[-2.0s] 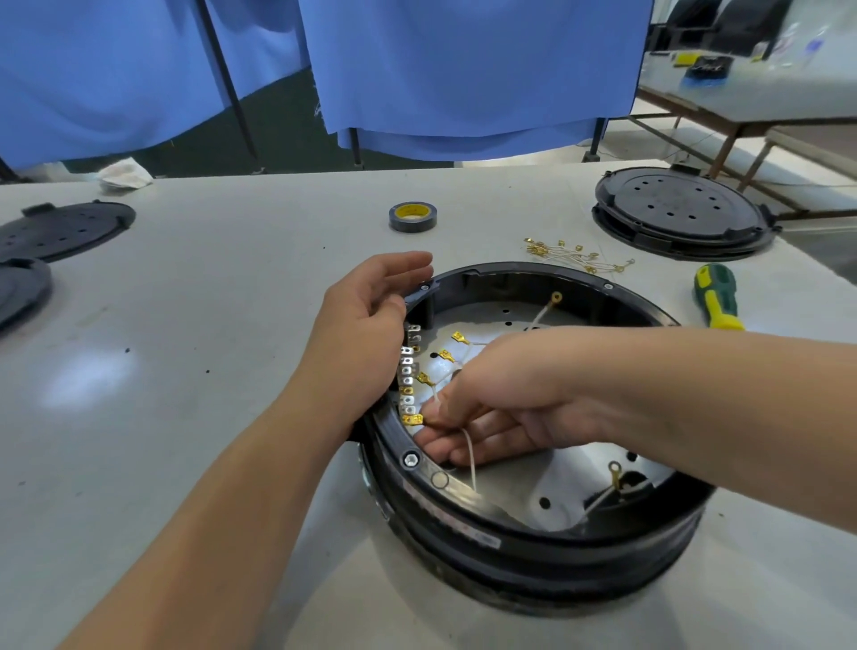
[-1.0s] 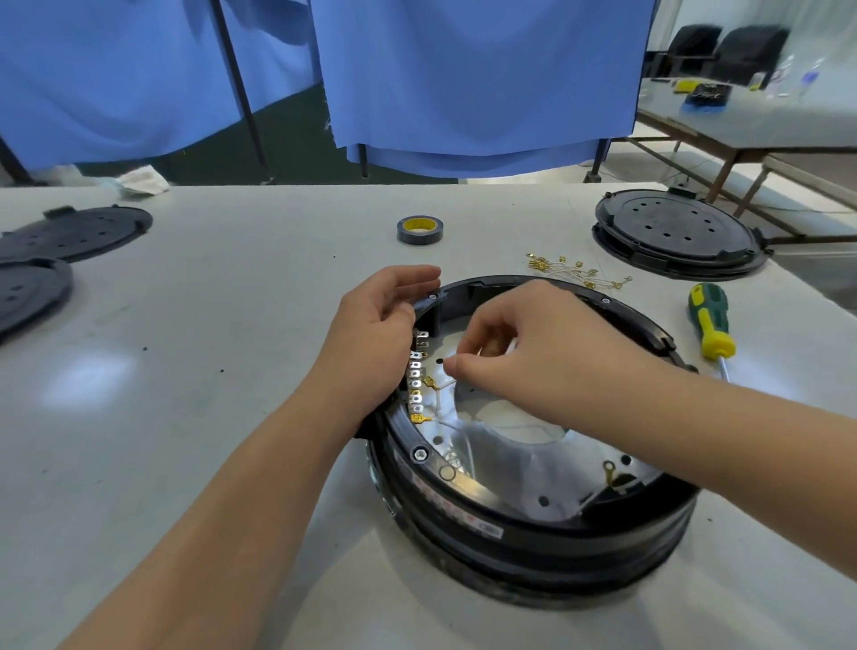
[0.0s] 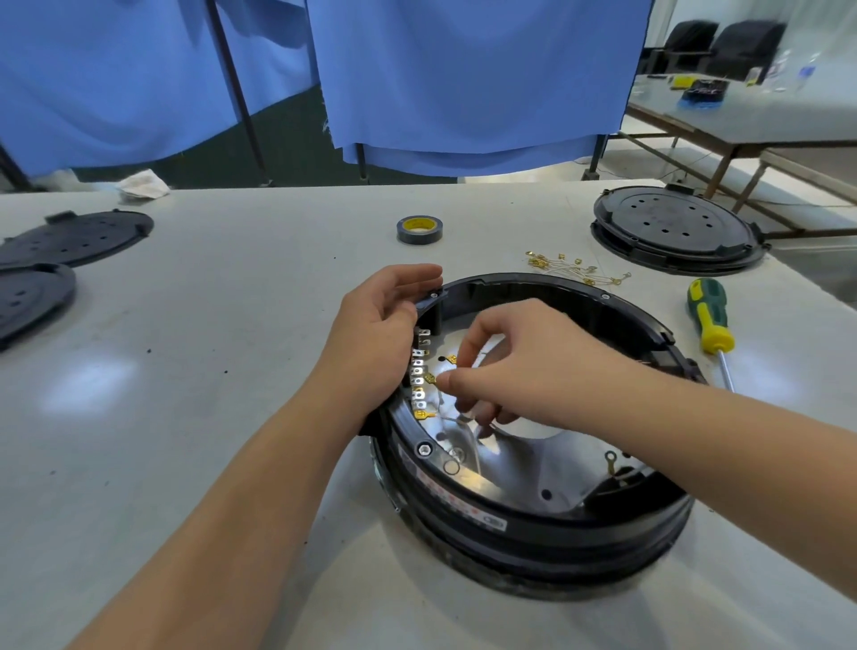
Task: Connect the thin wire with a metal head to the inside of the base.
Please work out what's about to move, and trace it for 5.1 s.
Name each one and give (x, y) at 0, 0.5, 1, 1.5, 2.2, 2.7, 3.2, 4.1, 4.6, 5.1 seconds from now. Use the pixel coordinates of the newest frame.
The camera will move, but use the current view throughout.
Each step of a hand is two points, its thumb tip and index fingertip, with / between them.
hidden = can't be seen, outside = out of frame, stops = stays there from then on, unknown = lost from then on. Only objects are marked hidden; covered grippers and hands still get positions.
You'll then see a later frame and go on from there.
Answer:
white wire with three brass clips and ring: (453, 365) (448, 373) (443, 386) (436, 370) (438, 374) (434, 361) (470, 318) (444, 358) stops
right hand: (431, 380)/(452, 373) (427, 395)/(429, 393) (435, 394)/(441, 404) (423, 390)/(419, 395) (434, 392)/(436, 396) (434, 386)/(436, 398) (430, 393)/(435, 383) (460, 340)/(444, 348) (431, 367)/(425, 367) (430, 372)/(433, 376)

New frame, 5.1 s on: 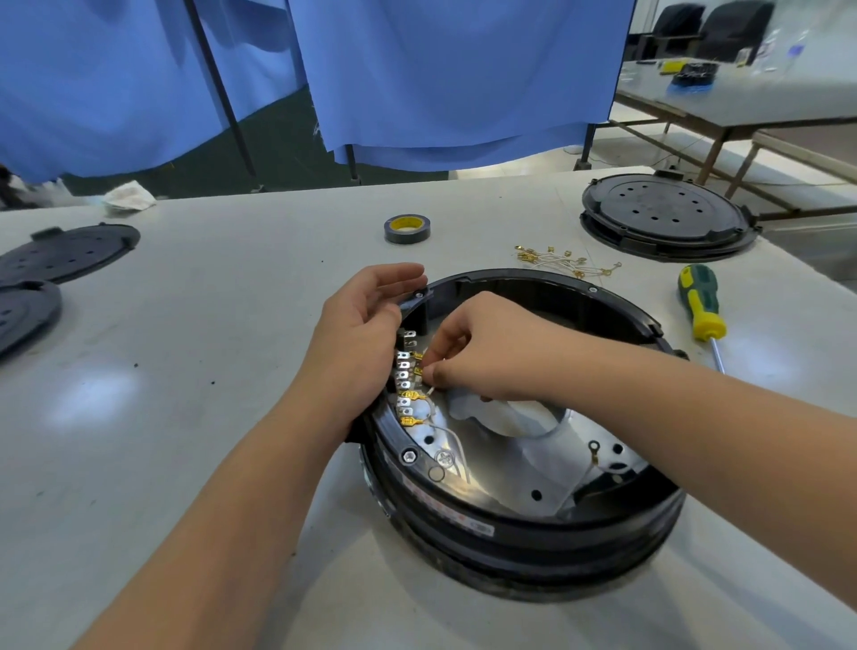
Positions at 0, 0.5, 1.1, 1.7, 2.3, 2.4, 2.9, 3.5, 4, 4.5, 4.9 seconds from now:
right hand: (417, 373)/(420, 378) (417, 372)/(418, 375) (417, 370)/(422, 371) (414, 367)/(431, 370) (425, 366)/(438, 370) (429, 366)/(437, 368) (429, 368)/(437, 366) (422, 356)/(417, 351) (448, 319)/(434, 327) (422, 360)/(417, 358) (431, 356)/(421, 359)

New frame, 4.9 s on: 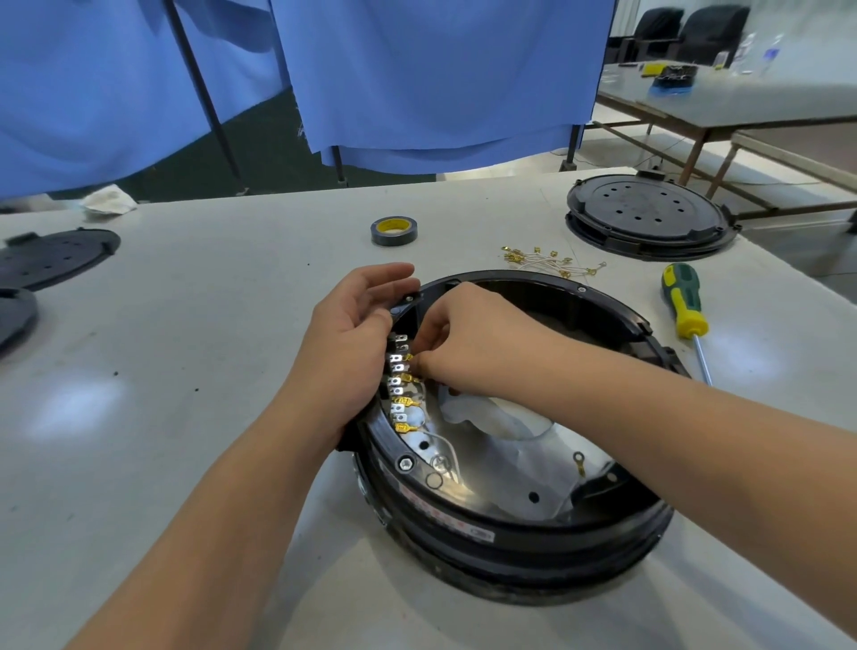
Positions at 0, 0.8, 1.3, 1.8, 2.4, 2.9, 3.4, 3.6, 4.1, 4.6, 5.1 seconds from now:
white wire with three brass clips and ring: (415, 365) (414, 363) (414, 358) (442, 341) (448, 326) stops
thin white wire with brass terminals: (631, 452) (631, 452) (631, 452) (631, 452) (631, 452) (588, 422) (569, 414) (573, 410) (569, 439) (576, 422) (575, 424)
left hand: (378, 319)/(414, 270) (380, 316)/(416, 269) (380, 316)/(416, 269) (379, 314)/(420, 278) (394, 324)/(428, 289) (405, 318)/(435, 287) (588, 350)/(579, 329) (581, 351)/(588, 334) (605, 380)/(607, 394) (614, 363)/(618, 377) (615, 366)/(622, 382)
right hand: (418, 358)/(408, 362) (409, 356)/(403, 361) (412, 353)/(409, 358) (444, 299)/(431, 294) (582, 395)/(595, 405) (568, 342)/(586, 366) (544, 329)/(558, 333) (584, 279)/(572, 308) (637, 252)/(584, 274) stops

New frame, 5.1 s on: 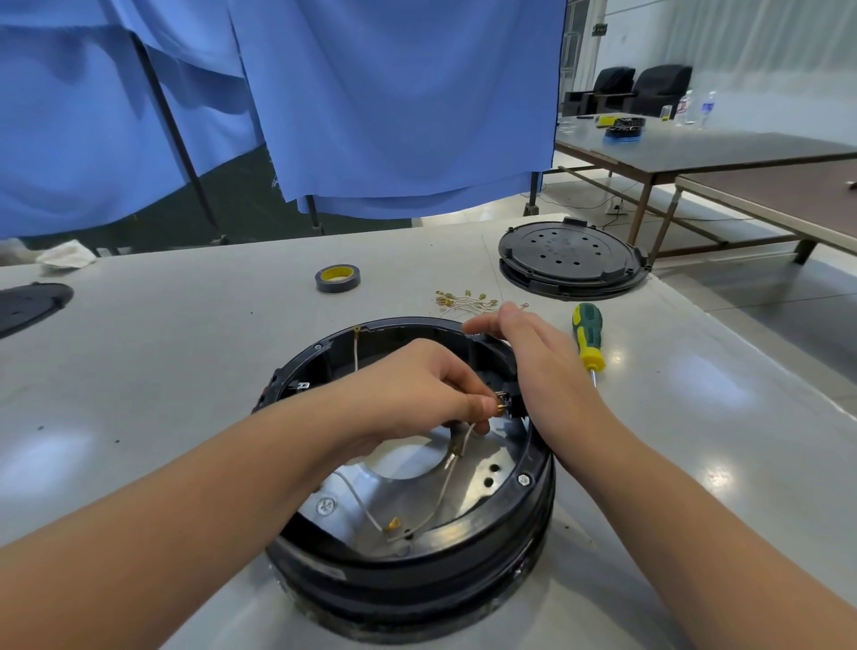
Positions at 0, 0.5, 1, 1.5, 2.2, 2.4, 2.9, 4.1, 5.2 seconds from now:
round black base with metal plate: (407, 476) (409, 477) (402, 464) (408, 453) (408, 453) (406, 451) (391, 462) stops
branched white wire with several brass clips: hidden hidden hidden (478, 307) (467, 303) (469, 262) (395, 309) (369, 339) (368, 333)
left hand: (498, 404)/(501, 419) (501, 404)/(503, 418) (389, 352)/(406, 339) (377, 366)/(377, 304) (374, 365)/(377, 300) (375, 360)/(377, 303) (353, 339)/(358, 320) (316, 308)/(313, 298) (354, 345)/(343, 361)
right hand: (506, 298)/(461, 326) (506, 299)/(463, 326) (517, 300)/(503, 295) (504, 310)/(495, 301) (468, 294)/(462, 297) (464, 260)/(453, 264) (385, 265)/(373, 264) (398, 338)/(374, 306) (378, 299)/(376, 318)

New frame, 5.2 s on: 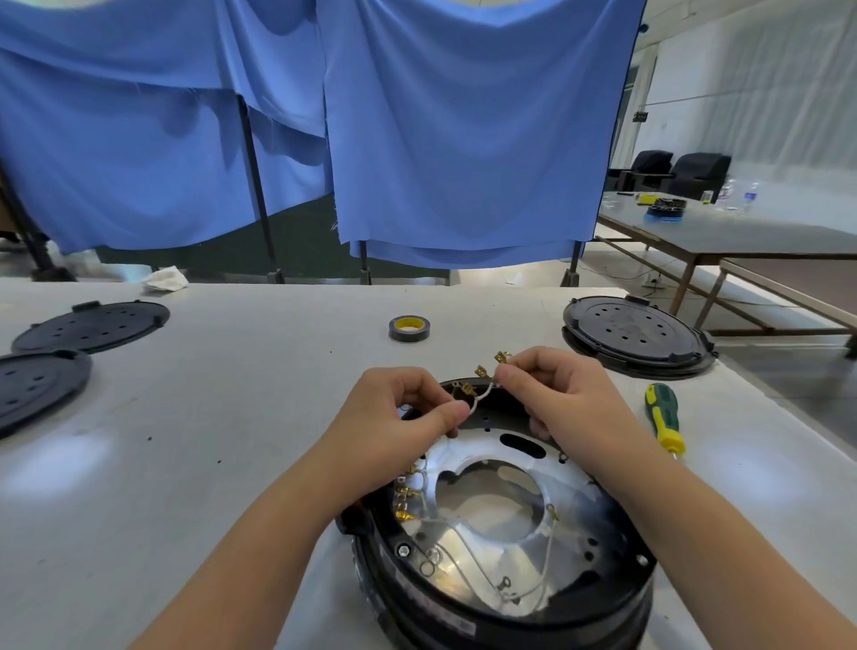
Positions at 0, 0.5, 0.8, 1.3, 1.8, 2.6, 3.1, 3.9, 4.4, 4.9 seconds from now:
branched white wire with several brass clips: (482, 394) (478, 413) (456, 465) (434, 474) (435, 473) (430, 469) (428, 477) (436, 481) stops
left hand: (468, 404)/(458, 417) (419, 350)/(438, 362) (405, 398)/(428, 368) (396, 419)/(430, 366) stops
right hand: (494, 364)/(490, 381) (475, 396)/(472, 409) (437, 439)/(443, 446) (417, 445)/(419, 448) (421, 443)/(421, 445) (411, 435)/(420, 446) (410, 450)/(408, 457) (411, 458)/(416, 463) stops

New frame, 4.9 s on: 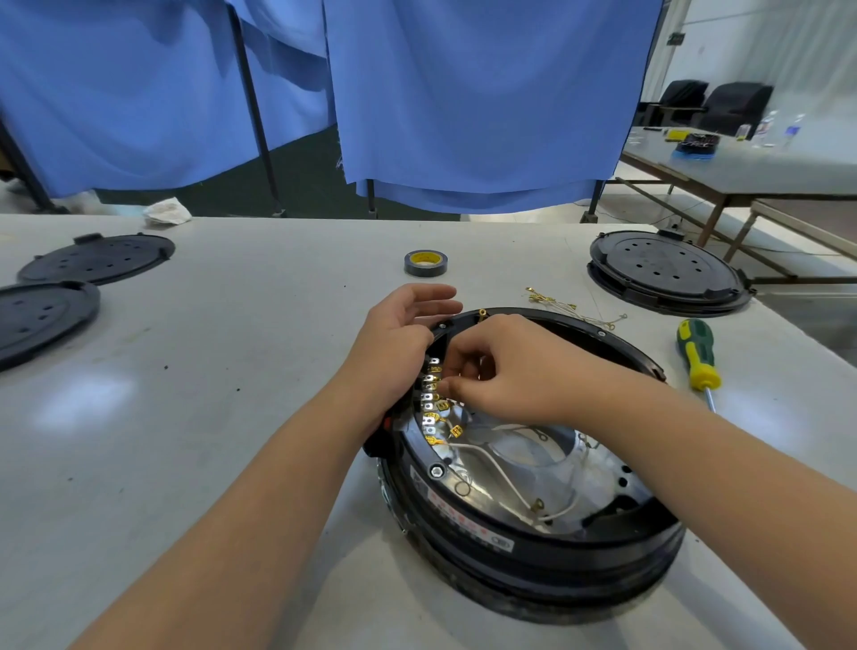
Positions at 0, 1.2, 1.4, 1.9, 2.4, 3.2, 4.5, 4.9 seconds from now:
branched white wire with several brass clips: (458, 411) (454, 425) (452, 426) (449, 426) (450, 426) (452, 428) (445, 424) (444, 423)
right hand: (435, 383)/(448, 393) (435, 409)/(442, 408) (432, 407)/(442, 408) (433, 405)/(447, 412) (435, 404)/(447, 413) (438, 442)/(433, 430) (436, 426)/(443, 430) (437, 425)/(444, 431)

